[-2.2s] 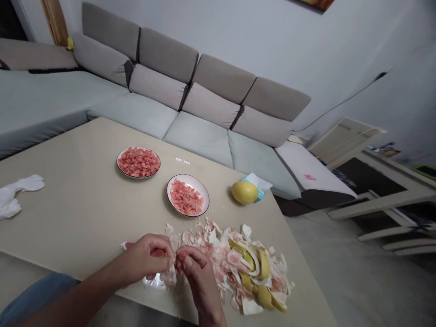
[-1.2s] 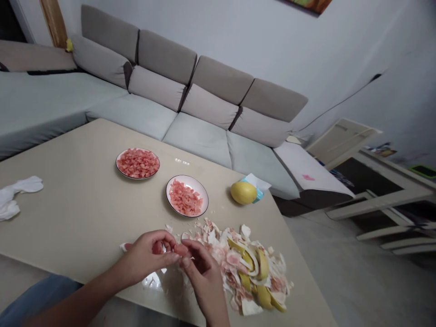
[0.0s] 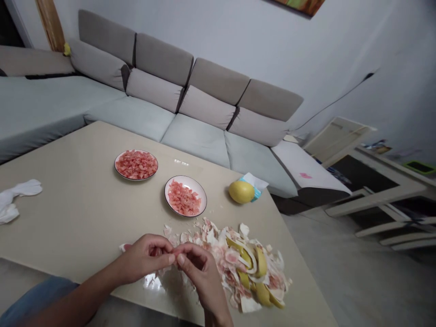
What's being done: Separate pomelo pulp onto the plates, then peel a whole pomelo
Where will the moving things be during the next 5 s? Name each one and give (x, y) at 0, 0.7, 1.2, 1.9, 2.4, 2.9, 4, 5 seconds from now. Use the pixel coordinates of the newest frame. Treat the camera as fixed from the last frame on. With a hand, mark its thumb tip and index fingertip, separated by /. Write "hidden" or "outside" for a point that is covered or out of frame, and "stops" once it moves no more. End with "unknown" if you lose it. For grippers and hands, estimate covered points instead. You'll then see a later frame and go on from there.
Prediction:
partly peeled pomelo segment: (169, 253) (169, 250) (169, 246) (170, 243) (167, 240) (161, 229) (165, 237) (169, 212)
left hand: (177, 256)/(174, 262) (177, 247)/(171, 257) (176, 251)/(177, 246) (173, 233)/(173, 239) (172, 229)/(170, 234) (164, 218)/(166, 221) (170, 230)/(168, 236) (180, 206)/(178, 212)
right hand: (177, 256)/(173, 255) (175, 248)/(172, 248) (176, 252)/(173, 249) (179, 240)/(178, 239) (175, 236)/(175, 235) (191, 195)/(191, 192) (169, 233)/(169, 236) (192, 206)/(191, 208)

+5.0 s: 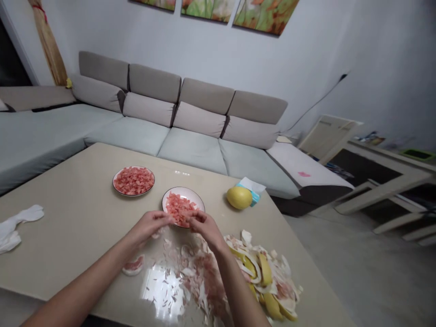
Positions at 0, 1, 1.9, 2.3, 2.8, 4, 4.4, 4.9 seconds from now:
partly peeled pomelo segment: (165, 224) (167, 200) (174, 193) (165, 211) (166, 233) (175, 260) (174, 262) (170, 259)
left hand: (175, 218)/(174, 224) (174, 198)/(171, 203) (180, 191)/(178, 189) (169, 205)/(169, 204) (166, 234)/(165, 227) (174, 258)/(173, 257) (177, 258)/(174, 256) (172, 247)/(173, 256)
right hand: (186, 216)/(187, 218) (159, 262)/(157, 260) (194, 205)/(189, 202) (187, 205)/(183, 203) (190, 209)/(187, 207) (174, 263)/(171, 265) (170, 260)/(172, 265) (172, 258)/(166, 265)

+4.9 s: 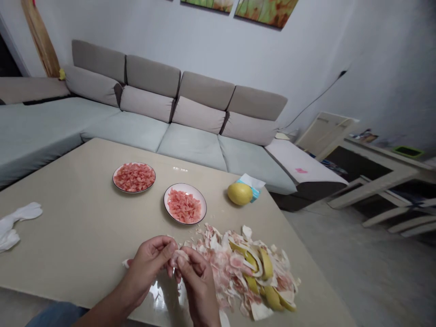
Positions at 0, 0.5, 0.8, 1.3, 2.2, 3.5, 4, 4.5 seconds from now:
partly peeled pomelo segment: (177, 257) (174, 253) (154, 234) (167, 237) (169, 240) (177, 252) stops
left hand: (179, 245)/(180, 254) (177, 241)/(176, 248) (160, 221)/(160, 229) (166, 231)/(172, 231) (167, 240)/(170, 231) (176, 243)/(182, 245) (181, 257)/(184, 250) (182, 256)/(182, 243)
right hand: (179, 256)/(173, 263) (175, 254)/(172, 261) (195, 259)/(194, 258) (222, 262)/(217, 254) (235, 259)/(232, 257) (183, 258)/(178, 257) (184, 257)/(181, 262) (180, 257)/(181, 246)

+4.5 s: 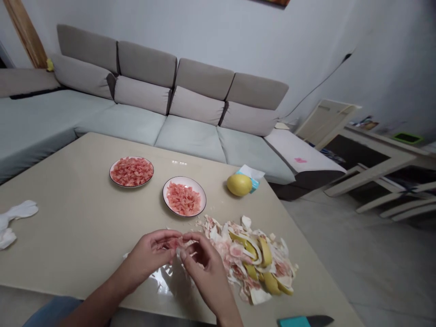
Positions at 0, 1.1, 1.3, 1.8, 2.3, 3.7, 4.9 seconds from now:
partly peeled pomelo segment: (178, 245) (178, 244) (172, 240) (172, 241) (177, 246) (167, 235) (168, 231)
left hand: (181, 250)/(182, 236) (176, 242)/(179, 241) (172, 233)/(175, 235) (174, 241)/(175, 230) (182, 250)/(177, 245) (167, 230)/(167, 228) (171, 232)/(167, 228)
right hand: (180, 250)/(181, 240) (183, 239)/(179, 247) (191, 237)/(185, 244) (202, 245)/(198, 248) (179, 245)/(178, 249) (178, 234)/(180, 243) (171, 231)/(167, 234)

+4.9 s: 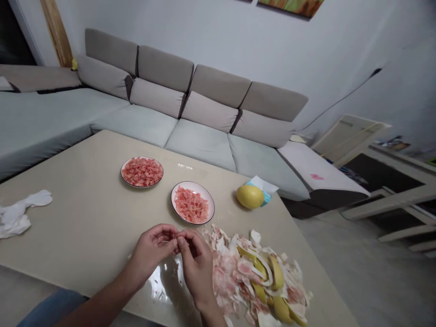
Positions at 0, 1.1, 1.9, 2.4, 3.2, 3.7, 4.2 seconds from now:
partly peeled pomelo segment: (178, 237) (181, 239) (182, 239) (182, 238) (176, 239) (180, 240) (189, 231)
left hand: (181, 239)/(177, 234) (182, 237)/(181, 240) (180, 236)/(177, 242) (181, 241)/(181, 240) (175, 239)/(176, 246) (167, 241)/(166, 248) (175, 232)/(180, 237)
right hand: (181, 238)/(177, 240) (185, 229)/(180, 238) (187, 230)/(184, 237) (186, 234)/(182, 240) (178, 237)/(178, 237) (183, 233)/(179, 236) (191, 223)/(187, 224)

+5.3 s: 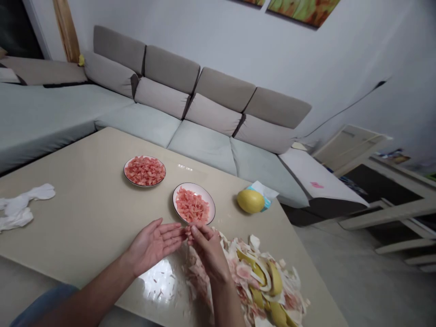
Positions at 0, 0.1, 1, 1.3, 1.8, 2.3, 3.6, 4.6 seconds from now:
partly peeled pomelo segment: (190, 232) (197, 218) (206, 207) (202, 201) (195, 197) (201, 200) hidden hidden
pink pomelo wedge with white pith: hidden hidden (142, 256) (142, 256) (142, 256) (142, 256) (142, 256) (165, 252)
left hand: (166, 220)/(181, 225) (165, 220)/(181, 225) (193, 186)/(202, 186) (198, 186)/(203, 185) (197, 187)/(204, 184) (194, 183)/(201, 178) (181, 284)/(192, 278) (170, 246)/(172, 246)
right hand: (194, 226)/(189, 225) (198, 214)/(193, 212) (210, 209)/(203, 208) (204, 204)/(200, 198) (199, 200)/(196, 196) (204, 202)/(199, 199) (195, 210)/(194, 200) (210, 197)/(207, 197)

